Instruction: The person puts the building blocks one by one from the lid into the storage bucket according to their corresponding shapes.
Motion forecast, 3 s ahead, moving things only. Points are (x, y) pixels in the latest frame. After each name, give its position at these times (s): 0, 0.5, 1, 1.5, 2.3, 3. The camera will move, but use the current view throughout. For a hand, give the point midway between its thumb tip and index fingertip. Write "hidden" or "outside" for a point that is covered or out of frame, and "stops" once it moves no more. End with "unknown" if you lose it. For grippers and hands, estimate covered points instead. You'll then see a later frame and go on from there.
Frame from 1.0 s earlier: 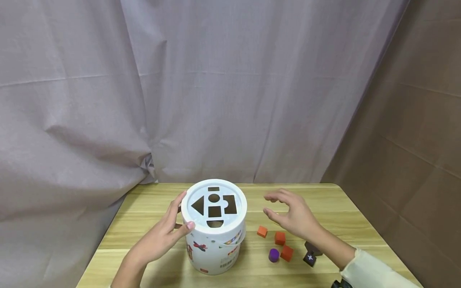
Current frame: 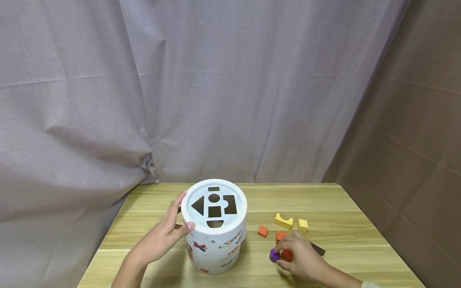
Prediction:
purple cylinder block: (274, 255) (274, 255) (276, 254) (275, 239) (270, 214) (254, 203)
right hand: (282, 257) (281, 257) (282, 253) (281, 239) (276, 212) (261, 201)

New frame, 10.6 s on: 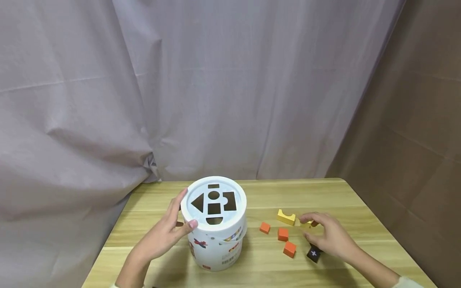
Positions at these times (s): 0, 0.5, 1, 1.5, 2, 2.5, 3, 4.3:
dark brown triangular block: hidden (316, 245) (317, 245) (316, 243) (315, 233) (308, 228) (299, 220) (281, 209)
right hand: (307, 226) (324, 241) (321, 244) (321, 241) (321, 231) (316, 225) (309, 217) (292, 205)

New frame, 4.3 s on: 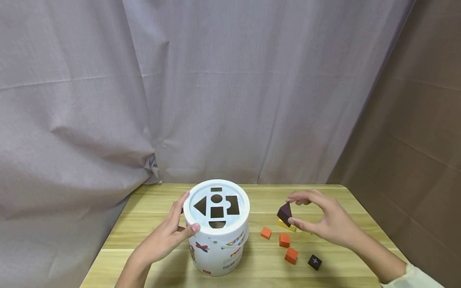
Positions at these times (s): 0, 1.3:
dark brown triangular block: (285, 214) (265, 204)
right hand: (296, 210) (278, 201)

